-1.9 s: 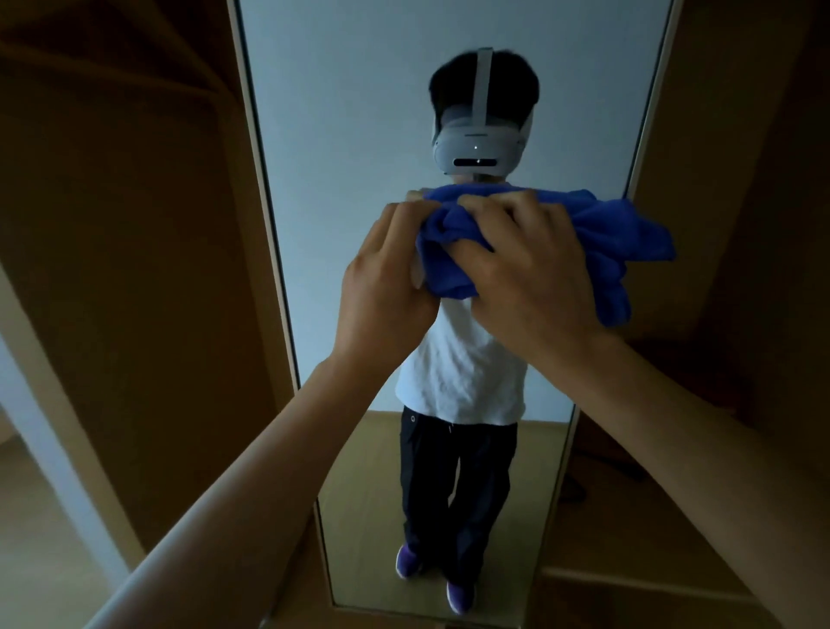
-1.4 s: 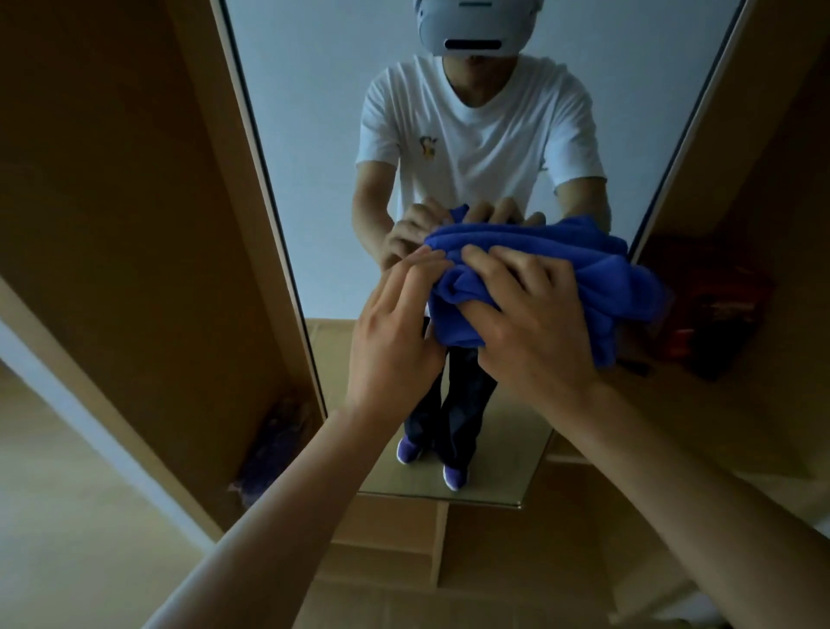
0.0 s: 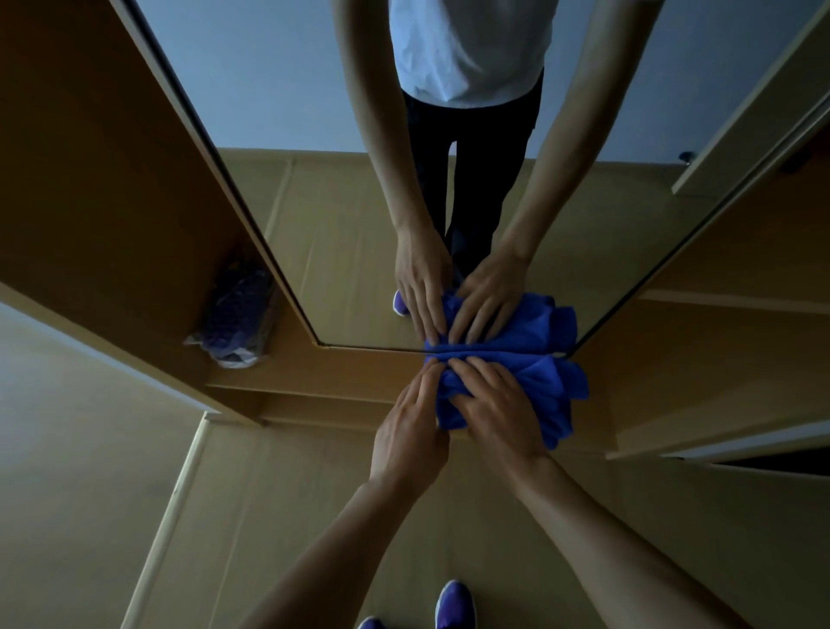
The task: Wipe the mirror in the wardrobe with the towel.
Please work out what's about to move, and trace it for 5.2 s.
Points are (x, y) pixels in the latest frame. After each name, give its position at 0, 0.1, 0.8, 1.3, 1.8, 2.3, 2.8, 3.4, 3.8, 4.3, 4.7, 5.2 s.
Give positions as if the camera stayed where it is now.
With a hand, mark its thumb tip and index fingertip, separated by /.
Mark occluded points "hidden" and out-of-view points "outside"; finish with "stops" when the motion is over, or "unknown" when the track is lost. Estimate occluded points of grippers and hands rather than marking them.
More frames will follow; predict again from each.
blue towel: (512, 386) (514, 390) (813, 314) hidden hidden hidden hidden hidden hidden hidden hidden (743, 244)
left hand: (443, 414)/(440, 355) (443, 416)/(444, 352) (604, 332)/(661, 200) unknown
right hand: (456, 408)/(448, 386) (457, 410)/(448, 383) (665, 332)/(619, 262) unknown

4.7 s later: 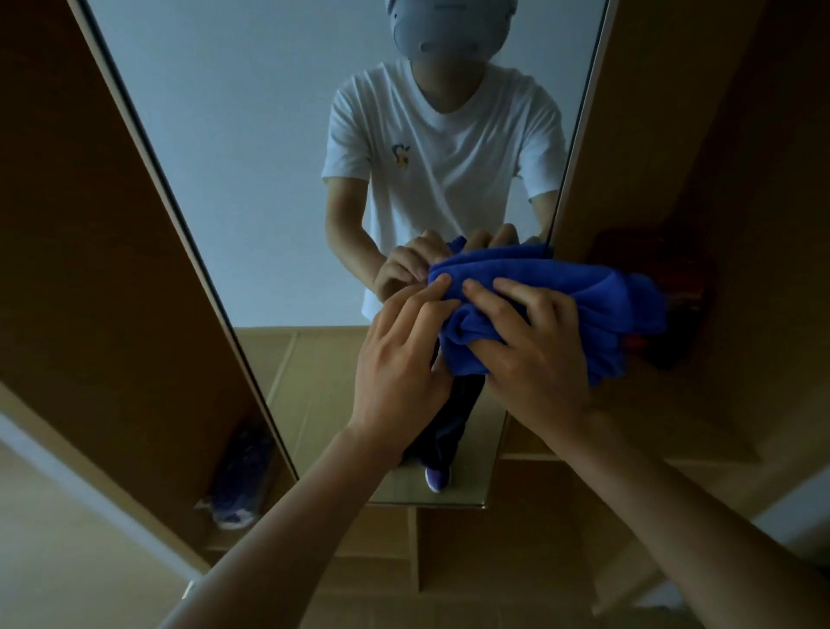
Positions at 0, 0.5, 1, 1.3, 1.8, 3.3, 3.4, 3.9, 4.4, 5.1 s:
blue towel: (547, 311) (514, 433) (495, 484) (488, 513) (491, 551) (474, 49) outside outside hidden hidden
left hand: (452, 334)/(450, 308) (432, 457)/(438, 435) (435, 502)/(435, 475) (434, 543)/(433, 498) (439, 568)/(439, 511) (414, 79)/outside outside unknown
right hand: (473, 330)/(470, 326) (457, 457)/(457, 451) (443, 498)/(443, 491) (439, 527)/(438, 519) (453, 561)/(435, 531) (472, 47)/outside outside outside unknown

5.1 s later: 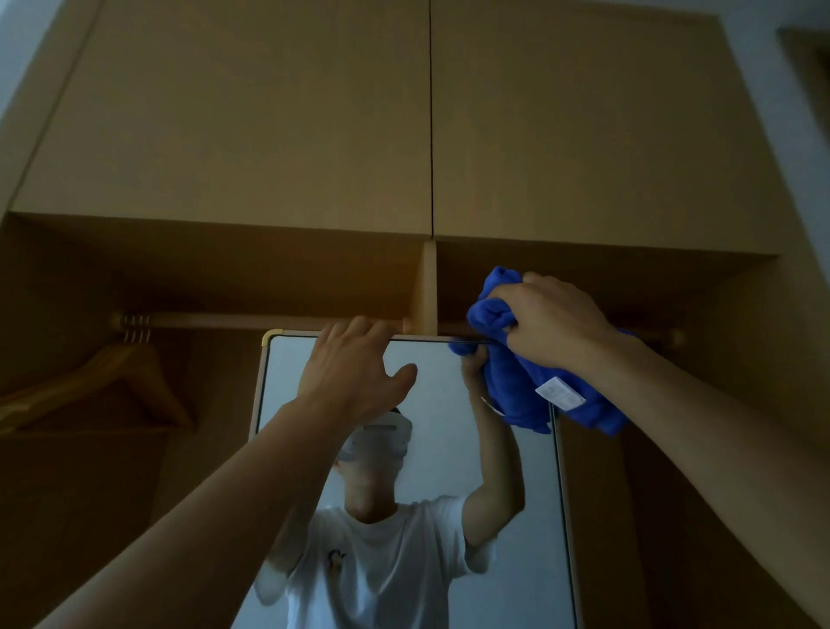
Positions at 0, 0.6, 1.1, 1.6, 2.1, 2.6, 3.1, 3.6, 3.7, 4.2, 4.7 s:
blue towel: (542, 361) (572, 356) (554, 354) (570, 360) (483, 347) (549, 352) (481, 353) (418, 351) (389, 349) (466, 352) (414, 354)
left hand: (417, 361)/(394, 327) (414, 350)/(392, 310) (406, 348)/(390, 307) (402, 351)/(391, 307) (382, 350)/(389, 310) (335, 337)/(338, 311) (332, 341)/(336, 306) (314, 341)/(322, 307) (312, 347)/(319, 314) (298, 337)/(292, 295) (286, 355)/(276, 299)
right hand: (504, 322)/(495, 304) (538, 307)/(540, 301) (504, 307)/(513, 304) (522, 308)/(526, 299) (426, 305)/(436, 292) (492, 306)/(498, 295) (426, 302)/(433, 301) (367, 300)/(376, 296) (343, 299)/(350, 296) (414, 299)/(425, 294) (363, 296)/(372, 294)

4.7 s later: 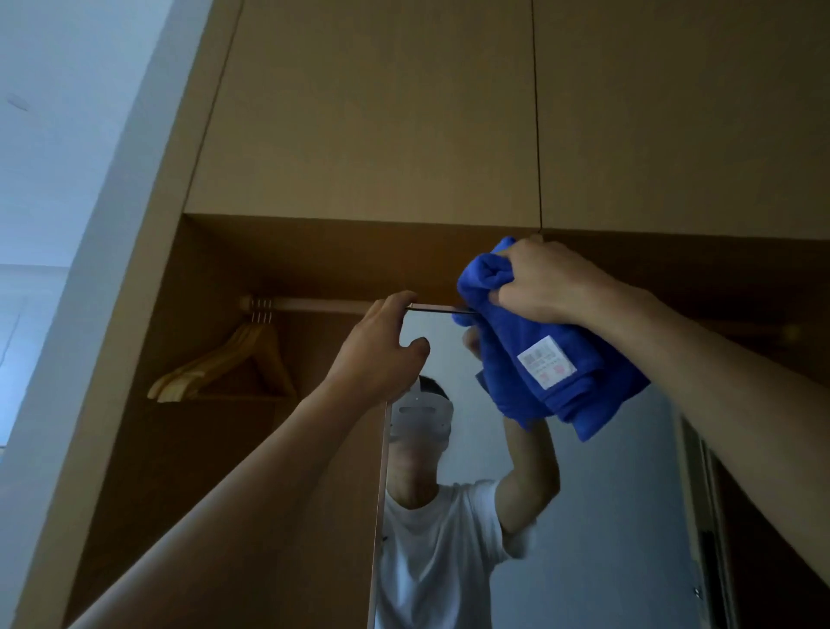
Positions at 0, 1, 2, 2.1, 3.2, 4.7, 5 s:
blue towel: (545, 342) (541, 341) (443, 382) (442, 380) (427, 516) outside outside
left hand: (426, 339)/(412, 289) (421, 380)/(415, 325) (387, 460)/(401, 450) (390, 467)/(403, 448) (378, 617)/(384, 591) outside outside
right hand: (496, 288)/(504, 286) (488, 286)/(493, 277) (379, 418)/(362, 404) (375, 410)/(360, 399) (364, 555)/(353, 544) outside outside

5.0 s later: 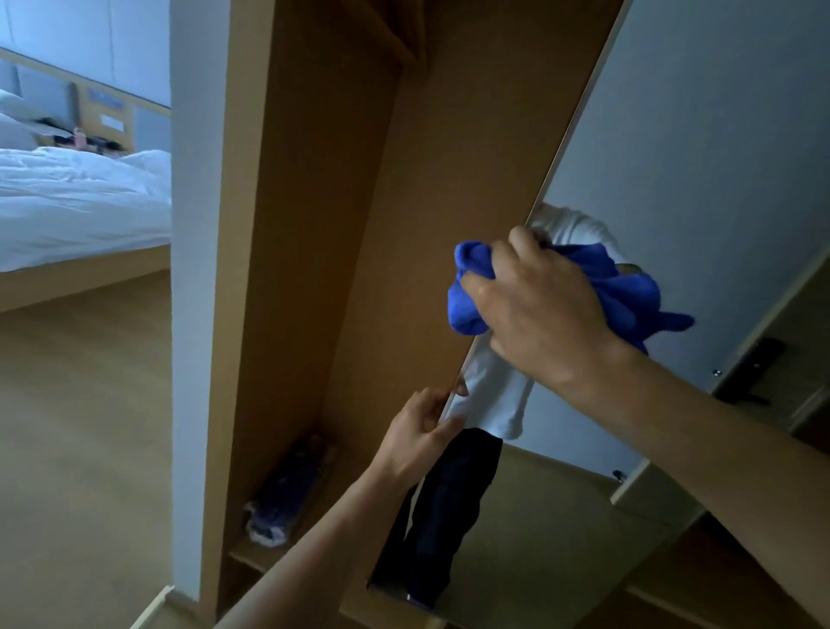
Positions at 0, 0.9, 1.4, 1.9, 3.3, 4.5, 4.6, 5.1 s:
blue towel: (560, 296) (505, 388) (513, 375) (512, 367) (477, 472) (432, 529) (436, 519) (422, 528)
left hand: (466, 411)/(468, 400) (445, 427)/(443, 416) (433, 461)/(435, 424) (435, 475)/(429, 441) (392, 555)/(396, 514) (386, 557)/(392, 527) (386, 555)/(389, 524) (365, 517)/(366, 498)
right hand: (506, 308)/(489, 295) (448, 391)/(440, 381) (463, 379)/(453, 373) (465, 379)/(451, 362) (421, 465)/(414, 452) (390, 513)/(386, 504) (395, 500)/(393, 493) (369, 505)/(380, 490)

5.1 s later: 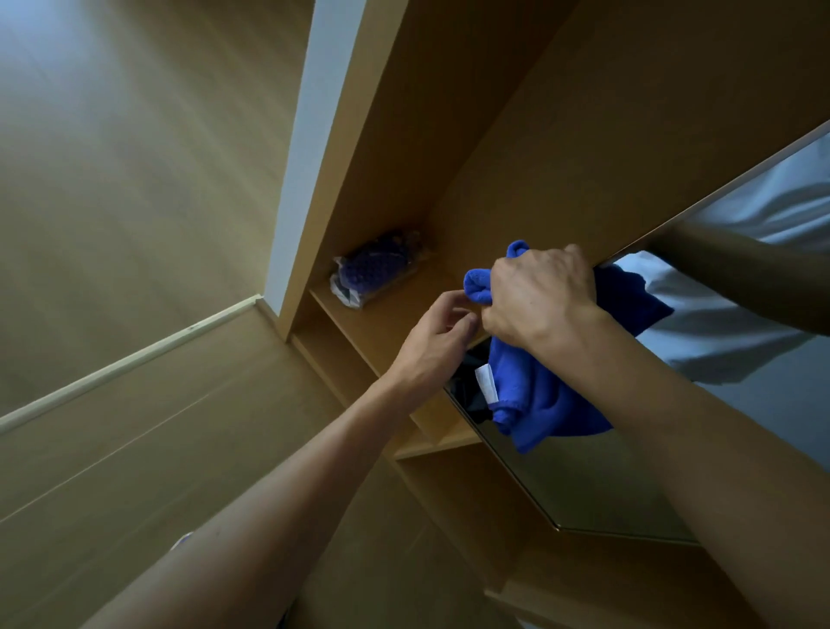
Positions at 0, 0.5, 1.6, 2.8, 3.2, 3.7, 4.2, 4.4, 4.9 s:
blue towel: (538, 357) (528, 353) (501, 328) (442, 352) (428, 369) (426, 374) (427, 384) (420, 392) (406, 395)
left hand: (472, 312)/(478, 295) (539, 318)/(509, 290) (530, 295)/(502, 285) (462, 339)/(463, 319) (436, 359)/(437, 345) (433, 360)/(436, 345) (429, 364)/(432, 346) (421, 370)/(420, 354) (418, 379)/(406, 367)
right hand: (485, 301)/(508, 290) (485, 277)/(524, 288) (547, 301)/(547, 289) (533, 320)/(538, 323) (529, 326)/(535, 326) (515, 319)/(525, 328) (511, 325)/(521, 334) (499, 332)/(511, 338) (428, 431)/(418, 412)

